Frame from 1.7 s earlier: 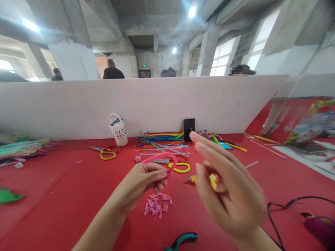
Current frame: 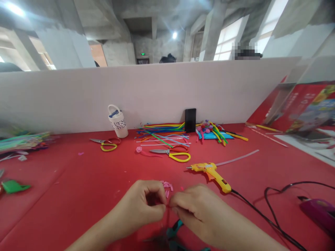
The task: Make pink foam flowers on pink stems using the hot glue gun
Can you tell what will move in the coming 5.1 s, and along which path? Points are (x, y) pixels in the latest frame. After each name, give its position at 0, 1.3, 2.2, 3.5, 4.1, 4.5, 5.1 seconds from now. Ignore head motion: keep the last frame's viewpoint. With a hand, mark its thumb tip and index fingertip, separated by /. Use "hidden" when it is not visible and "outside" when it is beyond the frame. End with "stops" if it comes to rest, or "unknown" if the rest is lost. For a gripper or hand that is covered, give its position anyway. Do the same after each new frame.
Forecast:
pink pipe cleaner stem: (168, 213) (173, 187) (180, 204) (170, 219) (170, 221) (165, 222) (163, 220)
left hand: (158, 209)/(164, 210) (178, 194)/(184, 199) (170, 169)/(171, 171) (177, 195)/(174, 202) (180, 193)/(176, 199) (177, 190)/(169, 195) (183, 187)/(176, 199)
right hand: (179, 207)/(184, 220) (184, 194)/(178, 193) (181, 193)/(176, 192) (182, 188)/(173, 183) (179, 192)/(172, 180) (176, 188)/(169, 179) (182, 191)/(175, 185)

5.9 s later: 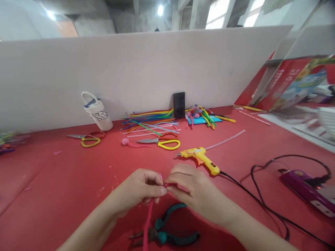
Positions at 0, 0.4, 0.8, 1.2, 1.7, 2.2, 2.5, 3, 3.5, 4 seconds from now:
pink pipe cleaner stem: (148, 220) (145, 219) (130, 228) (140, 223) (141, 216) (132, 220) (136, 216) (168, 179) stops
left hand: (167, 190)/(162, 196) (164, 190)/(163, 194) (161, 190)/(160, 195) (159, 186)/(160, 191) (164, 184)/(162, 193) (165, 188)/(160, 196) (165, 179)/(162, 186) (171, 182)/(170, 190) (168, 179)/(171, 190) (168, 178)/(172, 190)
right hand: (168, 186)/(166, 191) (171, 187)/(166, 186) (166, 186)/(167, 195) (168, 186)/(166, 193) (170, 185)/(164, 186) (172, 188)/(165, 189) (174, 174)/(170, 176) (175, 175)/(174, 180) (176, 177)/(176, 183) (175, 176)/(172, 185)

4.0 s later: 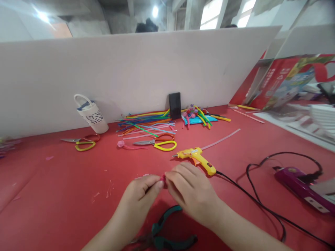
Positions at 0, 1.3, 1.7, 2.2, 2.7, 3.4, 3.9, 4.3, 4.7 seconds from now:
pink pipe cleaner stem: (163, 181) (163, 190) (160, 192) (162, 198) (164, 199) (163, 195) (164, 198) (164, 194) (166, 187)
right hand: (170, 180)/(167, 189) (168, 188)/(169, 190) (168, 193)/(169, 193) (166, 200)/(168, 200) (164, 200)/(169, 201) (167, 196)/(170, 197) (165, 196)/(169, 200) (165, 193)/(169, 196) (169, 187)/(171, 192)

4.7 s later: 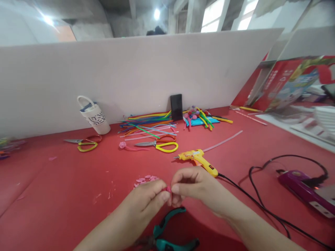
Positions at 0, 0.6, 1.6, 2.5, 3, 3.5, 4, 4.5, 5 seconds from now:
pink pipe cleaner stem: (167, 189) (164, 182) outside (144, 227) (151, 191) (152, 228) (152, 197) (153, 207) (132, 193)
left hand: (167, 192)/(168, 207) (166, 181)/(168, 195) (154, 181)/(157, 189) (151, 188)/(152, 199) (154, 189)/(155, 200) (156, 188)/(159, 198) (148, 180)/(148, 181) (136, 171)/(136, 173) (122, 163)/(123, 165)
right hand: (171, 190)/(172, 194) (171, 182)/(171, 183) (152, 196)/(158, 203) (153, 182)/(155, 185) (156, 184)/(157, 188) (158, 187)/(156, 187) (154, 189)/(150, 195) (150, 203)/(144, 195) (150, 223)/(138, 211)

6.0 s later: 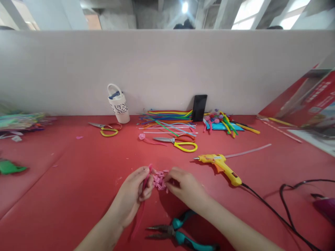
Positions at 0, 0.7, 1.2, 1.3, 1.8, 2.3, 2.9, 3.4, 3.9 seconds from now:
pink pipe cleaner stem: (143, 192) (154, 214) (160, 207) (159, 209) (155, 222) stops
scissors with yellow and red handles: (176, 142) (176, 142) (176, 142) (176, 142) (176, 142) (176, 142) (176, 142) (189, 143) (186, 165)
small pink foam piece: (165, 183) (170, 187) (174, 184) (173, 183) (167, 187) (166, 194) (155, 181) (153, 180) (159, 180)
left hand: (152, 170)/(153, 177) (167, 184)/(167, 189) (167, 208)/(171, 211) (167, 204)/(171, 204) (169, 192)/(170, 191) (167, 198)/(166, 199) (157, 173)/(153, 177) (145, 170)/(142, 173) (160, 178)/(159, 181)
right hand: (169, 183)/(167, 187) (175, 184)/(174, 188) (179, 181)/(179, 183) (178, 183)/(176, 184) (175, 192)/(165, 188) (190, 223)/(188, 217) (180, 144)/(181, 138) (193, 141)/(195, 136) (178, 177)/(176, 184)

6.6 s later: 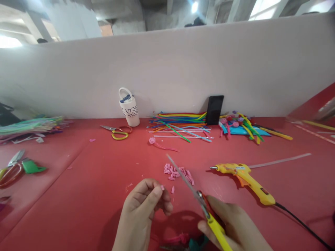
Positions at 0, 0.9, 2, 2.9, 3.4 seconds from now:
scissors with yellow and red handles: (204, 206) (209, 196) (197, 216) (207, 207) (208, 196)
small pink foam piece: (162, 188) (169, 211) stops
small pink foam piece: (173, 190) hidden (165, 191) (164, 187) (167, 201)
left hand: (161, 185)/(161, 193) (171, 190)/(175, 195) (166, 191)/(165, 195) (164, 189)/(164, 192) (167, 189)/(173, 188)
right hand: (197, 214)/(211, 225) (198, 201)/(221, 210) (194, 238)/(204, 232) (198, 217)/(210, 225) (198, 204)/(221, 212)

